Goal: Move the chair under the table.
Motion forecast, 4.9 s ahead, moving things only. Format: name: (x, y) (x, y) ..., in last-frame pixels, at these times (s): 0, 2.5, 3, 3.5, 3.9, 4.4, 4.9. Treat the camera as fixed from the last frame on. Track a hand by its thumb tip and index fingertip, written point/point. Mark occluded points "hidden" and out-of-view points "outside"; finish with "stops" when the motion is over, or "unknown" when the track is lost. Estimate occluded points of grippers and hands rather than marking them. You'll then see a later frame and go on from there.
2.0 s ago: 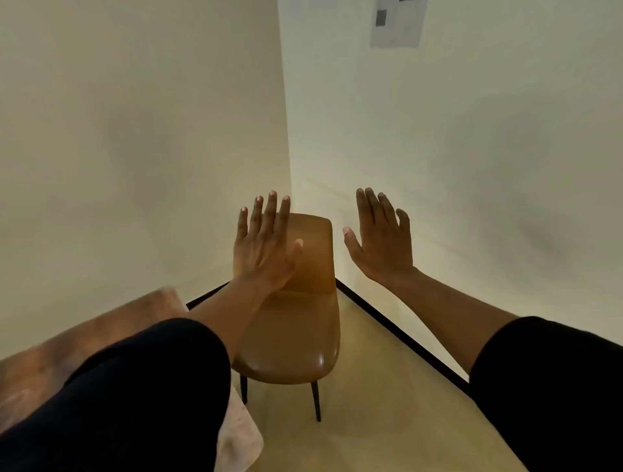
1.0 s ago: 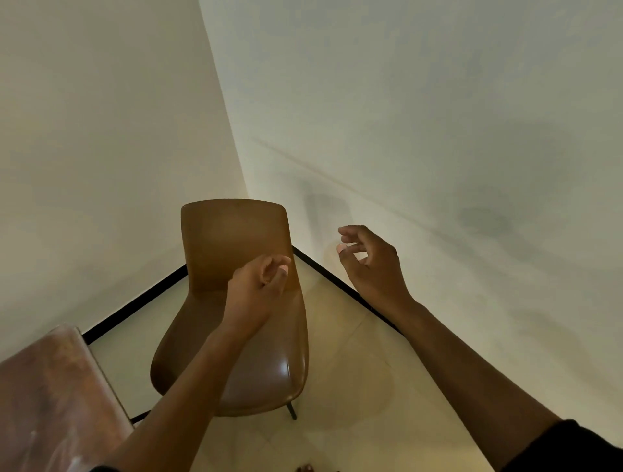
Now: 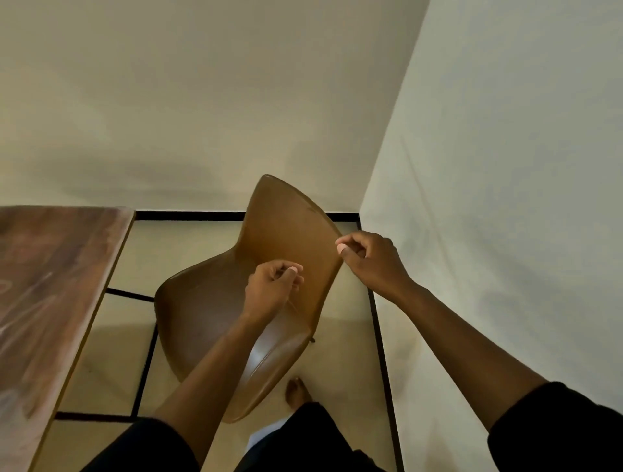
brown chair with black legs: (249, 284) (262, 288) (229, 311) (206, 327) (199, 327) (200, 323) (197, 318)
left hand: (292, 267)/(301, 271) (294, 301)/(298, 306) unknown
right hand: (340, 244)/(336, 242) (241, 216)/(242, 214) (232, 237)/(238, 233) (212, 257)/(220, 251) (206, 259)/(213, 252) (216, 272)/(222, 264) (249, 255)/(235, 267)

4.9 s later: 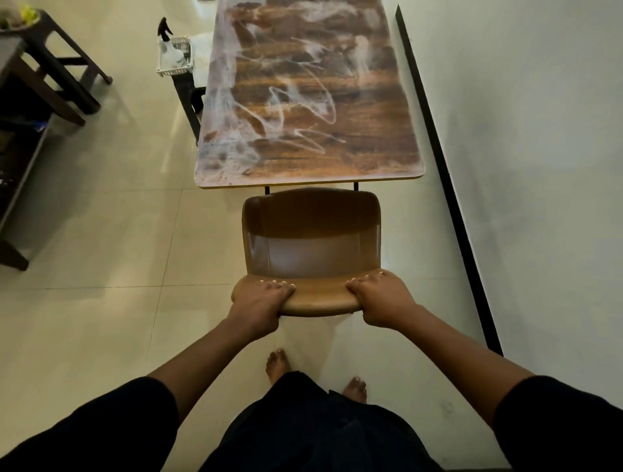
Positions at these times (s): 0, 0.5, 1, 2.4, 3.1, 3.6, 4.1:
brown chair with black legs: (312, 263) (313, 265) (311, 266) (243, 275) (243, 275) hidden hidden
left hand: (280, 304)/(296, 278) (278, 306)/(297, 278) (281, 307)/(298, 286) (519, 194)/(516, 192) (497, 78)/(498, 77) (464, 20)/(466, 17) outside
right hand: (366, 310)/(351, 295) (370, 312)/(342, 291) (370, 312)/(343, 290) (571, 189)/(562, 182) (547, 67)/(540, 67) (495, 6)/(489, 8) outside

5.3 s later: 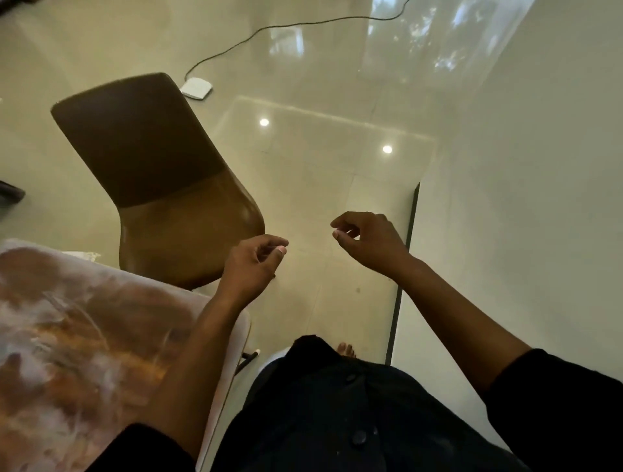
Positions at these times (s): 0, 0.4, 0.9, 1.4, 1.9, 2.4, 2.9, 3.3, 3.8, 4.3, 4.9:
brown chair with black legs: (165, 187) (165, 187) (165, 187) (165, 187) (165, 187) (167, 175) (176, 186) (179, 188) (179, 188) (187, 203) (202, 221)
left hand: (280, 246)/(286, 242) (283, 152)/(288, 148) (244, 82)/(248, 81) (199, 72)/(201, 70) (156, 95)/(159, 95) (146, 107)/(151, 116) (173, 118)/(192, 128) (183, 130)/(192, 135) (193, 122)/(204, 129) (214, 141)/(224, 148) (236, 179)/(243, 184)
right hand: (337, 233)/(333, 228) (324, 142)/(321, 140) (270, 71)/(268, 73) (212, 42)/(209, 47) (140, 62)/(138, 71) (121, 109)/(118, 119) (97, 137)/(94, 147) (97, 140)/(91, 149) (98, 144)/(86, 146) (112, 143)/(105, 146) (137, 154)/(134, 153)

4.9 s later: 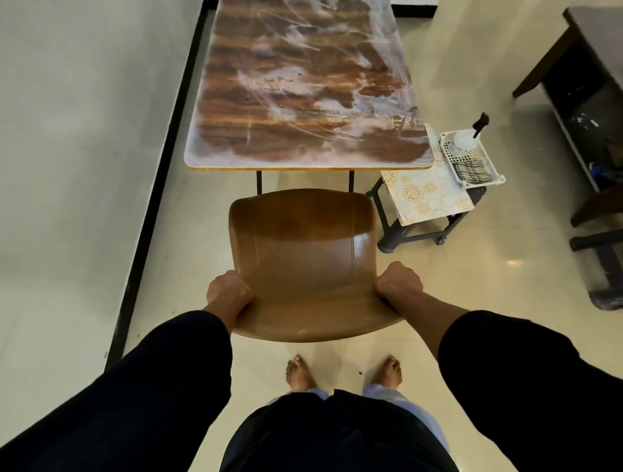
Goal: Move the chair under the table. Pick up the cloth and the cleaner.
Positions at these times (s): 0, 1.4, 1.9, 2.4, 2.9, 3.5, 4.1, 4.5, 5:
brown chair with black legs: (307, 271) (306, 266) (305, 262) (303, 263) (301, 265) (298, 265) (298, 268) (329, 217) (329, 217)
left hand: (242, 286)/(236, 286) (302, 336)/(296, 297) (260, 314)/(286, 289) (252, 314)/(283, 289) (247, 323)/(279, 296) (243, 330)/(276, 303) (290, 355)/(297, 310) (399, 301)/(403, 283) (552, 264)/(544, 258)
right hand: (382, 280)/(385, 280) (351, 334)/(343, 297) (359, 313)/(335, 291) (351, 313)/(330, 291) (349, 320)/(328, 302) (349, 327)/(330, 312) (361, 341)/(343, 325) (439, 290)/(430, 279) (580, 257)/(575, 248)

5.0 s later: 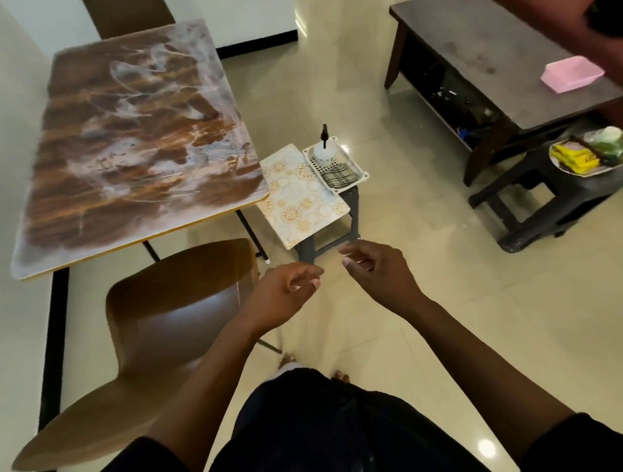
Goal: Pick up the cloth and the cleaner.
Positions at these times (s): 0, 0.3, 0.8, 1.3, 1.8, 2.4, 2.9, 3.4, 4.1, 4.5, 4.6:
left hand: (318, 279)/(323, 271) (353, 231)/(358, 228) (385, 141)/(392, 140) (425, 87)/(432, 82) (420, 41)/(420, 43) (343, 18)/(345, 14) (301, 21)/(300, 20) (305, 56)/(300, 52) (339, 121)/(336, 126) (344, 153)/(342, 166) (347, 156)/(344, 168)
right hand: (346, 261)/(342, 254) (389, 220)/(386, 215) (437, 123)/(435, 121) (456, 78)/(453, 80) (439, 33)/(435, 34) (359, 1)/(357, 2) outside/(299, 4) (278, 31)/(278, 36) (302, 113)/(304, 116) (319, 153)/(322, 156) (320, 157)/(323, 159)

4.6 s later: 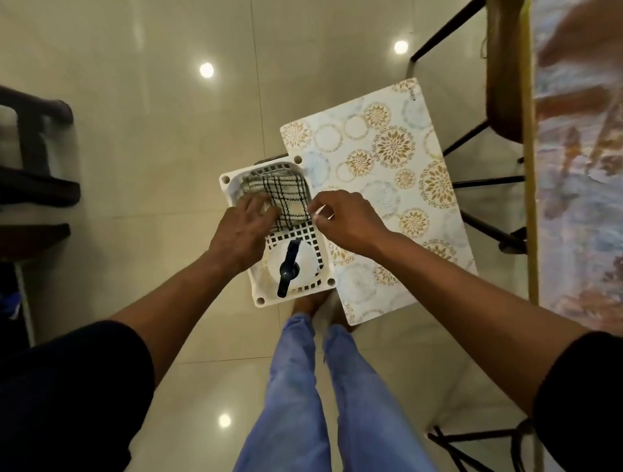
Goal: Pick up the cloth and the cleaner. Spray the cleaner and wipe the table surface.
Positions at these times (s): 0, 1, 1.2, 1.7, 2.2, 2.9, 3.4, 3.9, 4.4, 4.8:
folded checkered cloth: (278, 200) (284, 153) (344, 156) (379, 206) (366, 228) (509, 290) outside outside outside outside
white spray bottle with black nozzle: (292, 265) (292, 265) (292, 265) (292, 265) (295, 267) (350, 327) outside outside outside outside
left hand: (250, 240)/(265, 215) (268, 165)/(271, 155) (326, 190)/(326, 166) (241, 284)/(264, 237) (320, 269)/(313, 235) (414, 323)/(402, 307) outside outside outside outside
right hand: (317, 216)/(310, 214) (322, 182)/(318, 182) (332, 156)/(308, 178) (379, 211)/(380, 199) (365, 232)/(367, 222) (526, 305)/(526, 285) outside outside outside outside

